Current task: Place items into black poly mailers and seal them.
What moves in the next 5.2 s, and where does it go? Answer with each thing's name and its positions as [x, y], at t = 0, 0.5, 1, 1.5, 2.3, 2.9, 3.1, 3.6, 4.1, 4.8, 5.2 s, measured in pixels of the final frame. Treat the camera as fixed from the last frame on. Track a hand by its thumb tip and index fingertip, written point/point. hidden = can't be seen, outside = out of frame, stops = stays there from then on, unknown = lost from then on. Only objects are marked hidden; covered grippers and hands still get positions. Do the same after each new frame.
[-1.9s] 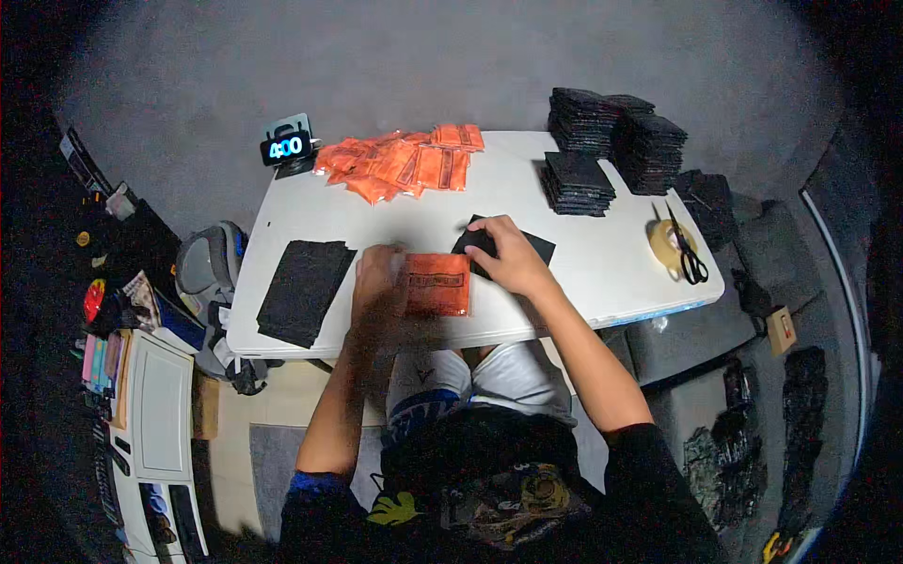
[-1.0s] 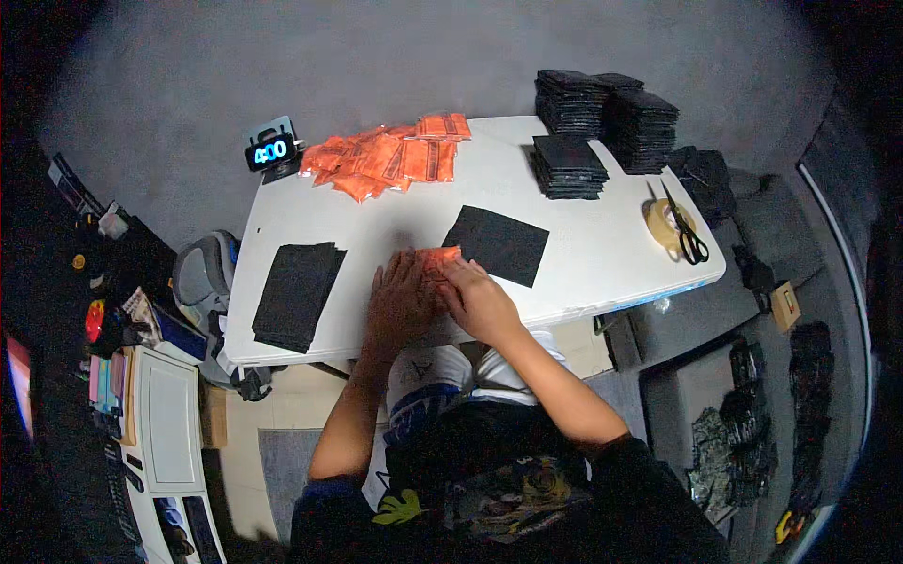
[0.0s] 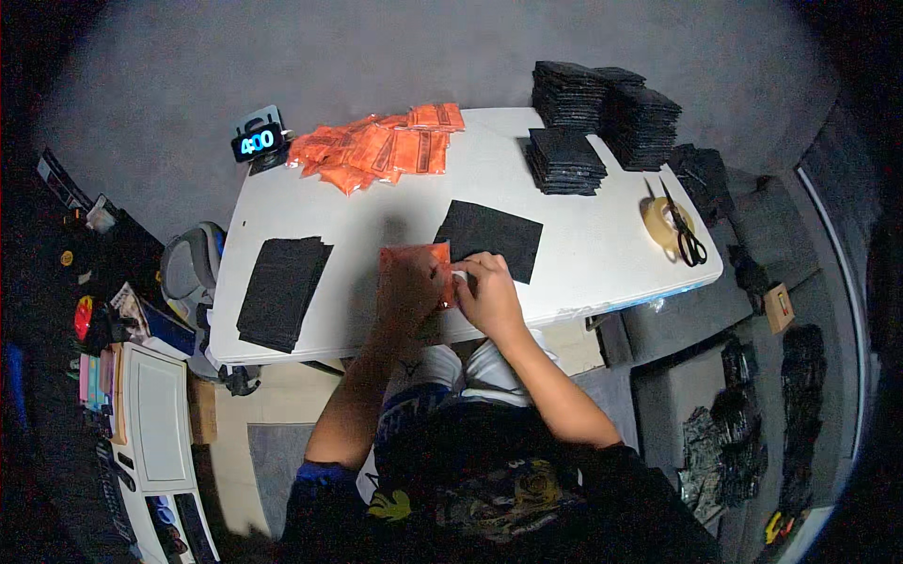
orange packet in clear plastic: [416, 276] [417, 278] [416, 279] [416, 279] [420, 279] [405, 295] [385, 290] [382, 285] [382, 285] [390, 288] [414, 288]
left hand: [439, 272]/[428, 272] [428, 266]/[424, 256] [442, 290]/[427, 247] [402, 293]/[390, 257] [415, 303]/[397, 268] [425, 305]/[421, 274] [413, 294]/[410, 261] [410, 283]/[397, 249] [410, 283]/[396, 249] [388, 249]/[376, 250] [412, 251]/[400, 244]
right hand: [462, 279]/[456, 267] [455, 280]/[455, 257] [435, 290]/[434, 248] [448, 293]/[446, 253] [431, 294]/[428, 256] [446, 290]/[457, 256] [442, 292]/[458, 258] [451, 278]/[462, 258] [469, 258]/[478, 259] [452, 264]/[467, 273] [450, 266]/[464, 274]

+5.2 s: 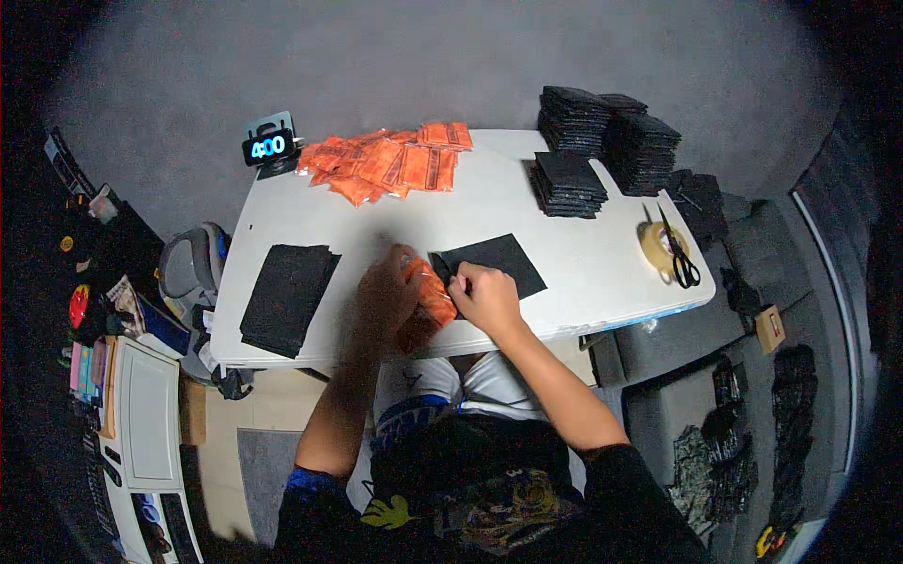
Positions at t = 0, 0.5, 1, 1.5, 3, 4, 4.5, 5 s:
orange packet in clear plastic: [416, 302] [416, 304] [411, 310] [411, 301] [426, 284] [457, 235] [456, 243] [455, 250]
black poly mailer: [488, 271] [483, 264] [480, 267] [482, 271] [481, 253] [471, 265] [469, 277] [463, 276]
left hand: [415, 265]/[404, 257] [423, 273]/[418, 269] [399, 278]/[385, 263] [405, 303]/[399, 289] [426, 281]/[426, 272] [448, 262]/[446, 256] [461, 276]/[460, 264] [444, 273]/[443, 254]
right hand: [452, 281]/[465, 289] [449, 276]/[458, 280] [439, 298]/[450, 295] [443, 290]/[450, 288] [446, 278]/[457, 279] [463, 220]/[458, 236] [463, 232]/[463, 243] [484, 270]/[483, 250]

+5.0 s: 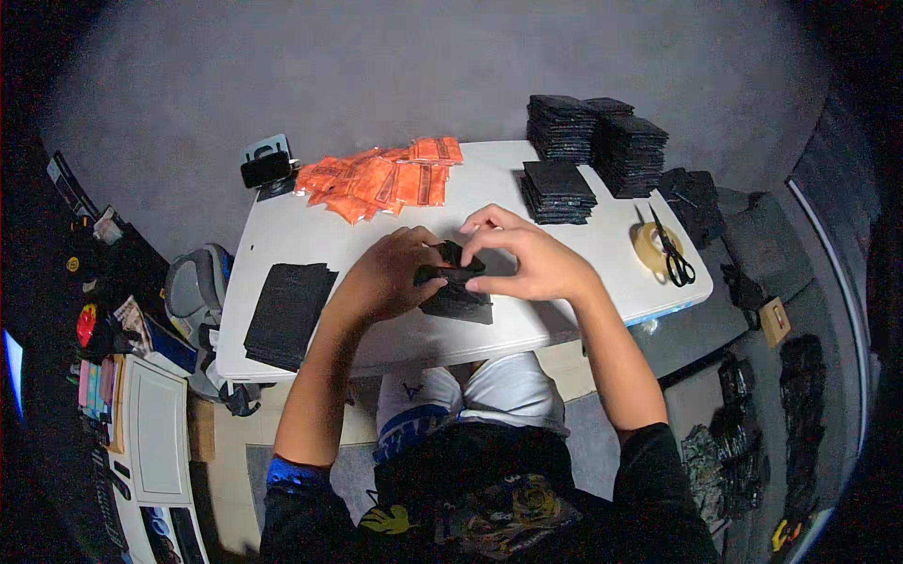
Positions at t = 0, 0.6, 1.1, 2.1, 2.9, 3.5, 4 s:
black poly mailer: [456, 288] [455, 275] [458, 282] [471, 236] [456, 274] stops
left hand: [438, 285]/[436, 267] [415, 277]/[417, 251] [415, 286]/[421, 254] [420, 282]/[417, 273] [440, 271]/[436, 222] [437, 276]/[431, 252] [424, 256]/[416, 239]
right hand: [473, 281]/[472, 261] [501, 257]/[498, 242] [507, 262]/[504, 246] [517, 216]/[520, 210] [477, 275]/[477, 245] [479, 268]/[488, 252] [483, 242]/[484, 236]

